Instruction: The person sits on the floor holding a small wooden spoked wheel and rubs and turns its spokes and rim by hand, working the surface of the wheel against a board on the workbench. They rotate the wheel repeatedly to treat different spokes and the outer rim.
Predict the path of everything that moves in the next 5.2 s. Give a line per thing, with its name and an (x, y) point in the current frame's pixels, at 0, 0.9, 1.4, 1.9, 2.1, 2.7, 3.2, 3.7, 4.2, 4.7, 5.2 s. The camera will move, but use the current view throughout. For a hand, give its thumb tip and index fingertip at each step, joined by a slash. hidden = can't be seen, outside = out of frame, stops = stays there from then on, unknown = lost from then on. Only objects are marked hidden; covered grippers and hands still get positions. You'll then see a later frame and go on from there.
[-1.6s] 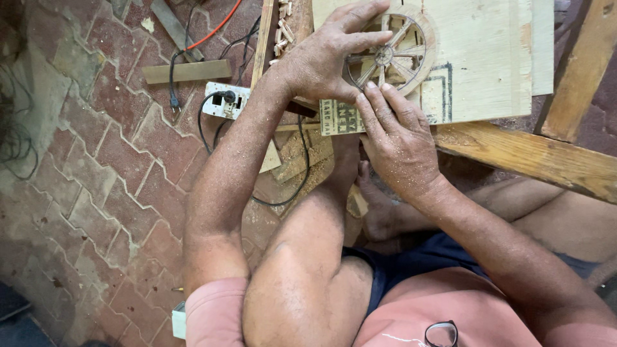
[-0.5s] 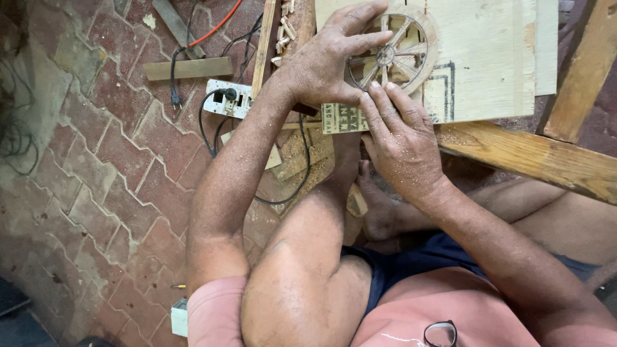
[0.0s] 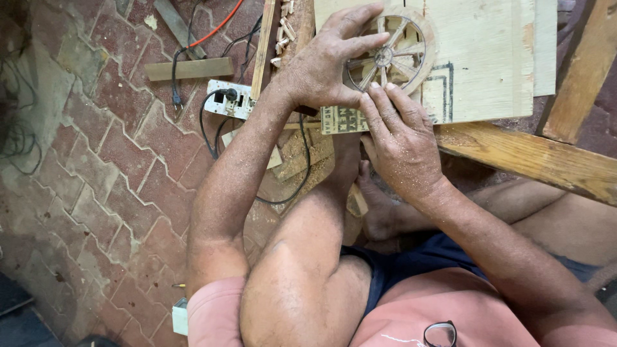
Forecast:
small wooden spoked wheel: (384, 57) (383, 58) (383, 59) (385, 58) (387, 54) (392, 53) (394, 49) (393, 47) stops
left hand: (367, 95)/(386, 33) (368, 97)/(385, 36) (370, 96)/(385, 36) (366, 98)/(389, 34) (362, 98)/(392, 33) (360, 90)/(395, 43) (367, 98)/(390, 58) (369, 91)/(391, 55) (365, 84)/(389, 52) (366, 86)/(386, 52) (366, 88)/(384, 55)
right hand: (368, 136)/(365, 94) (369, 138)/(367, 97) (369, 139)/(367, 97) (369, 138)/(365, 97) (369, 136)/(362, 95) (361, 139)/(355, 97) (359, 137)/(362, 86) stops

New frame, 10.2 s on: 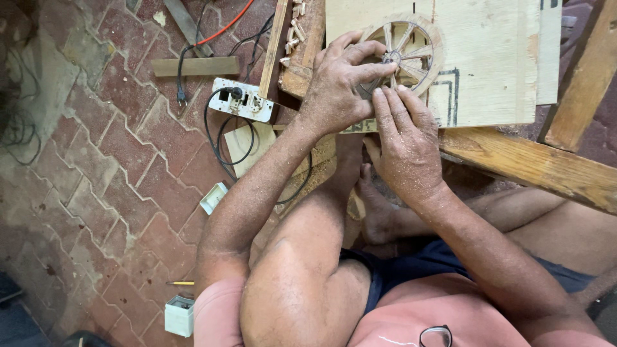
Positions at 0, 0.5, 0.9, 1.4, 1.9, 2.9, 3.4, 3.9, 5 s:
small wooden spoked wheel: (391, 60) (394, 58) (395, 59) (396, 60) (397, 60) (400, 62) (397, 68) (399, 76) (400, 87)
left hand: (383, 99)/(393, 67) (382, 98)/(393, 68) (380, 97)/(393, 69) (384, 100)/(395, 68) (383, 100)/(395, 68) (387, 104)/(398, 72) (387, 110)/(397, 75) (386, 125)/(385, 83) (386, 138)/(382, 101)
right hand: (372, 142)/(379, 93) (371, 141)/(376, 94) (370, 142)/(378, 94) (372, 141)/(380, 95) (374, 141)/(381, 95) (374, 138)/(382, 95) (375, 140)/(382, 101) (387, 132)/(391, 107) (406, 135)/(405, 116)

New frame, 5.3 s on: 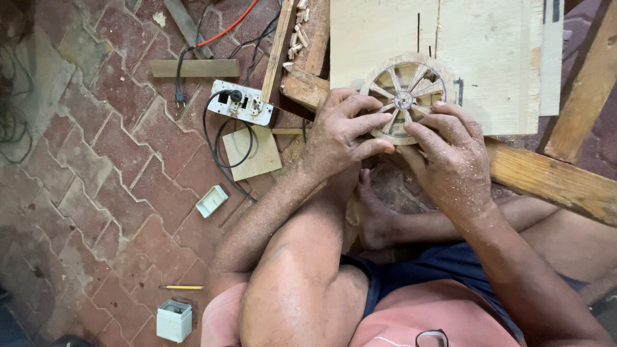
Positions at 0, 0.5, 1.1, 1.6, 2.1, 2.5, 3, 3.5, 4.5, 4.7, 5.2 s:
small wooden spoked wheel: (404, 100) (404, 103) (407, 106) (411, 109) (415, 110) (412, 110) (412, 113) (424, 110) (420, 112) (419, 110) (419, 107)
left hand: (390, 151)/(385, 115) (382, 147)/(379, 111) (391, 155)/(376, 126) (385, 152)/(382, 126) (394, 155)/(384, 134) (392, 155)/(380, 132) (392, 157)/(380, 136) (402, 158)/(389, 136) (397, 156)/(383, 136) stops
right hand: (405, 148)/(409, 126) (411, 152)/(413, 130) (410, 158)/(416, 126) (424, 159)/(426, 127) (422, 160)/(432, 134) (423, 158)/(434, 137) (424, 161)/(436, 139) (434, 162)/(446, 140) (428, 163)/(442, 141) (426, 160)/(440, 139) (424, 159)/(438, 137)

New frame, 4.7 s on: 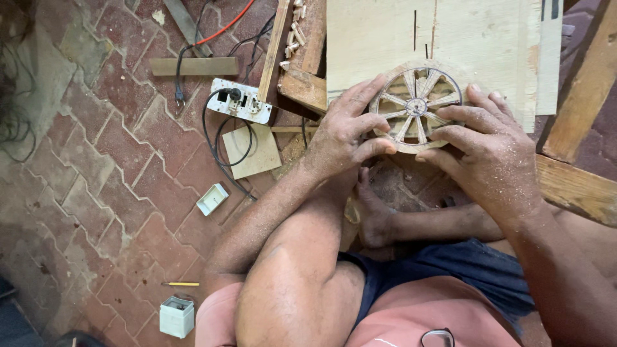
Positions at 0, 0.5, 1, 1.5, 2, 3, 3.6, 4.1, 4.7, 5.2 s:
left hand: (394, 152)/(380, 131) (393, 149)/(380, 129) (395, 147)/(381, 127) (397, 147)/(382, 127) (397, 148)/(384, 126) (399, 149)/(387, 125) stops
right hand: (423, 157)/(437, 135) (421, 155)/(435, 134) (424, 152)/(436, 131) (428, 152)/(439, 130) (431, 152)/(440, 131) (436, 151)/(444, 129) (439, 150)/(445, 126) (440, 148)/(446, 126) (441, 148)/(449, 124) (442, 146)/(450, 123)

